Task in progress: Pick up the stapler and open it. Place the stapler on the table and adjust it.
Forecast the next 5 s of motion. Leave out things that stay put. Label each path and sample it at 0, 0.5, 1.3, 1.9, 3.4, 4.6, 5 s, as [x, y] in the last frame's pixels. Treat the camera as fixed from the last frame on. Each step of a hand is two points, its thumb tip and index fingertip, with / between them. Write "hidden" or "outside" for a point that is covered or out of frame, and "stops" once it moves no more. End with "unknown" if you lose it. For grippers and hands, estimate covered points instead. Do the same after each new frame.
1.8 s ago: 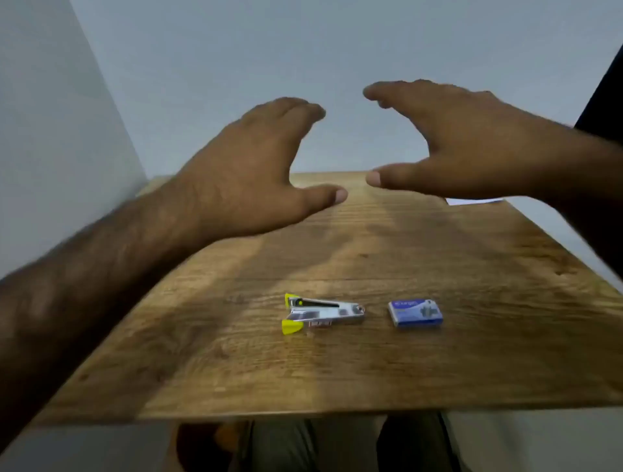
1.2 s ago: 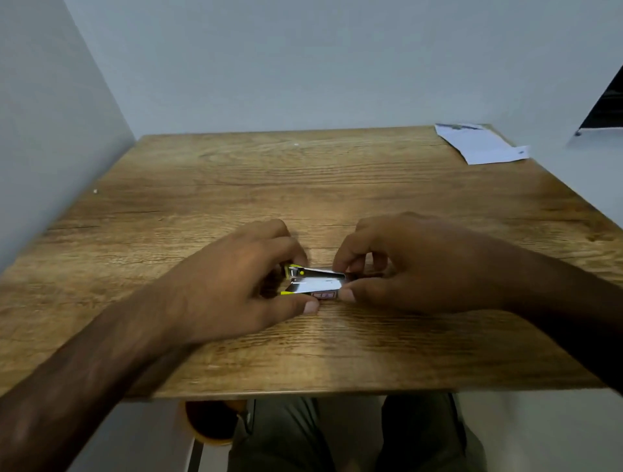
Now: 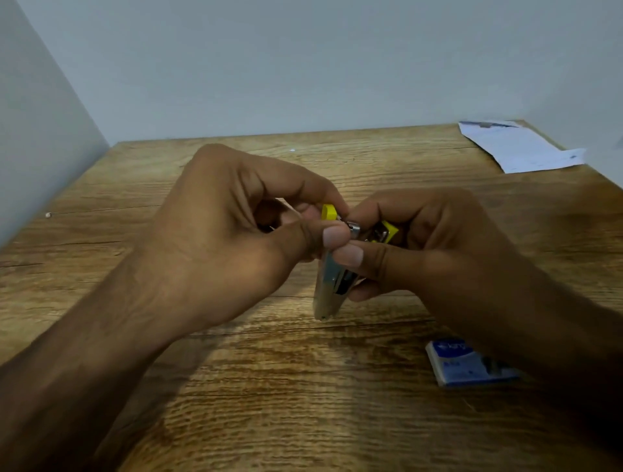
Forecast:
metal stapler with yellow tips: [341, 263] [313, 294] [301, 320] [334, 292] [343, 276] [354, 247] [353, 244]
left hand: [347, 229]/[351, 210] [273, 254]/[267, 221] [236, 352]/[238, 315] [351, 268]/[373, 261] [323, 262]/[317, 257] [346, 270]/[342, 258] [348, 268]/[341, 261]
right hand: [348, 252]/[331, 243] [358, 272]/[345, 256] [373, 329]/[360, 298] [358, 294]/[363, 270] [368, 284]/[370, 260] [384, 222]/[376, 189] [376, 221]/[386, 194]

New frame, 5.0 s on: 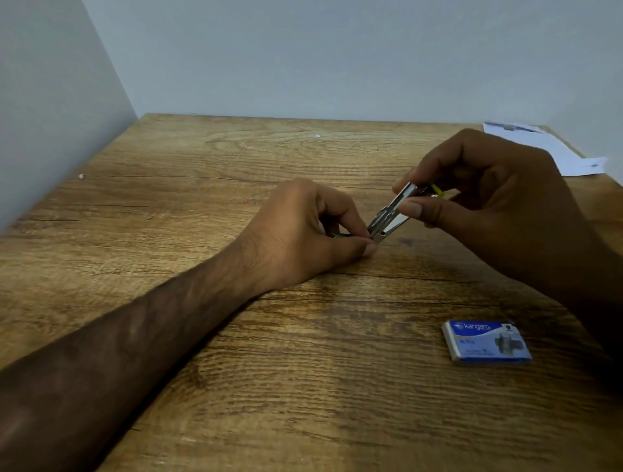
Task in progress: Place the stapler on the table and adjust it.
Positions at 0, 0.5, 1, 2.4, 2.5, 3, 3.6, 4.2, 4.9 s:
metal stapler with yellow tips: [383, 224] [384, 219] [386, 224] [384, 220] [385, 220] [389, 220] [392, 220] [383, 213] [394, 218]
left hand: [372, 248]/[365, 242] [372, 244]/[365, 240] [376, 243]/[369, 242] [376, 237]/[373, 232] [377, 238]/[374, 234] [381, 237]/[377, 234] [386, 238]/[379, 234] [374, 235]/[371, 231] [388, 239]/[382, 234]
right hand: [406, 204]/[417, 180] [409, 214]/[420, 170] [404, 212]/[398, 196] [414, 198]/[382, 197] [415, 199]/[383, 199] [400, 204]/[373, 189] [404, 211]/[371, 181] [421, 191]/[386, 183] [418, 194]/[387, 196]

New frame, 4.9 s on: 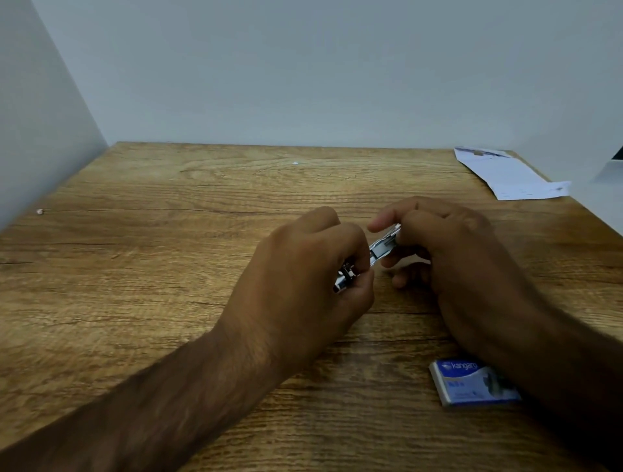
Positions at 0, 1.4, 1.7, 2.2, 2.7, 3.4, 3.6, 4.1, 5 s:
metal stapler with yellow tips: [375, 252] [414, 207] [380, 193] [377, 205] [379, 201] [377, 212] [376, 186] [379, 203] [370, 194]
short strip of staples: hidden hidden hidden [390, 202] [386, 201] [379, 219] hidden hidden [375, 199]
left hand: [369, 274]/[363, 270] [382, 204]/[351, 241] [343, 198]/[333, 216] [369, 229]/[370, 225] [364, 231]/[369, 223] [363, 242]/[367, 237] [343, 229]/[344, 224] [348, 228]/[354, 226] [347, 232]/[349, 224]
right hand: [397, 226]/[366, 229] [385, 226]/[344, 214] [393, 219]/[358, 213] [388, 217]/[392, 218] [382, 207]/[397, 194] [380, 226]/[379, 218] [389, 237]/[380, 218] [394, 231]/[369, 222] [372, 204]/[373, 188]

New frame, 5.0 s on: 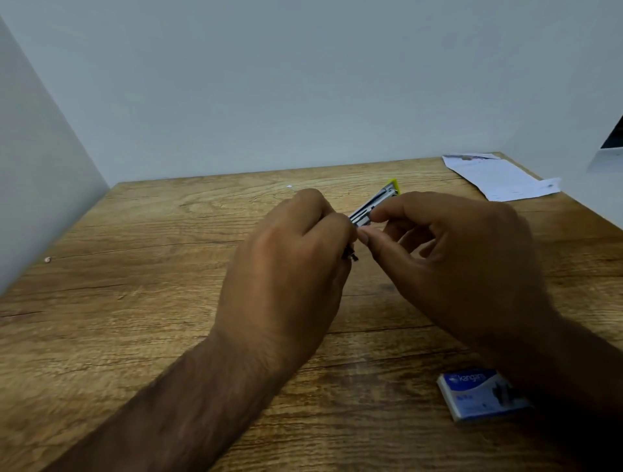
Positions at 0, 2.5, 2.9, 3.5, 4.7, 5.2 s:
metal stapler with yellow tips: [358, 216] [370, 294] [386, 311] [395, 319] [394, 314] [391, 321]
short strip of staples: [363, 221] hidden hidden outside hidden hidden
left hand: [341, 254]/[342, 246] [372, 309]/[367, 289] [384, 329]/[383, 305] [386, 335]/[384, 313] [389, 314]/[380, 302] unknown

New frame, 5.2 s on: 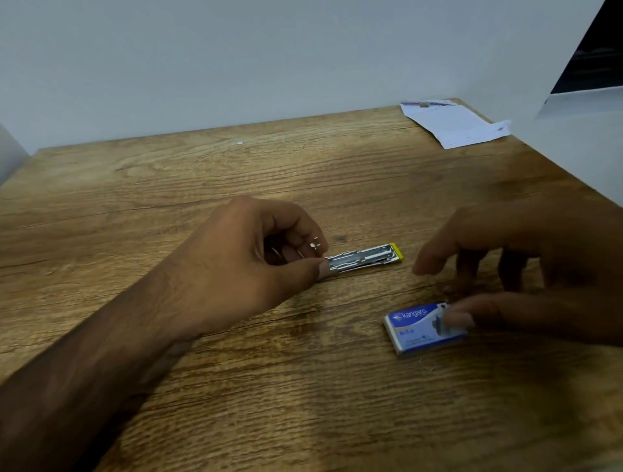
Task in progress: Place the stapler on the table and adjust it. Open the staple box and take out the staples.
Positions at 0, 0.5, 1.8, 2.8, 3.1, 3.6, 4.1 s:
blue staple box: [424, 327] hidden [410, 328] [376, 329] [370, 345] [376, 345] [383, 349]

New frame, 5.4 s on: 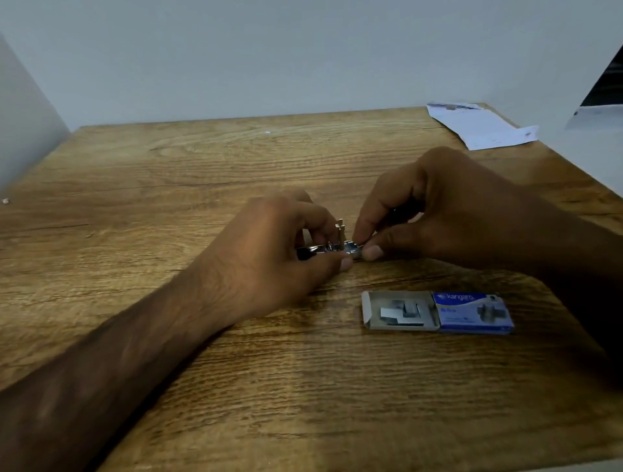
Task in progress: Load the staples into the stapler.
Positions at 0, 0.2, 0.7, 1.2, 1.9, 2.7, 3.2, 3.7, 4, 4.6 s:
short strip of staples: hidden hidden [367, 243] [365, 277] [366, 277] [376, 220] [383, 186] [373, 228] hidden hidden
left hand: [354, 260]/[345, 244] [352, 259]/[345, 243] [353, 259]/[346, 242] [352, 257]/[345, 243] [350, 257]/[346, 241] [353, 257]/[347, 241] [354, 255]/[347, 240] [352, 256]/[346, 240] [353, 256]/[349, 240] [348, 248]/[341, 235]
right hand: [361, 256]/[353, 242] [361, 256]/[347, 245] [365, 232]/[356, 227] [380, 259]/[352, 250] [371, 291]/[343, 279] [370, 203]/[361, 205] [399, 177]/[375, 177] [383, 233]/[377, 222] [390, 244]/[376, 242] [361, 238]/[348, 231]

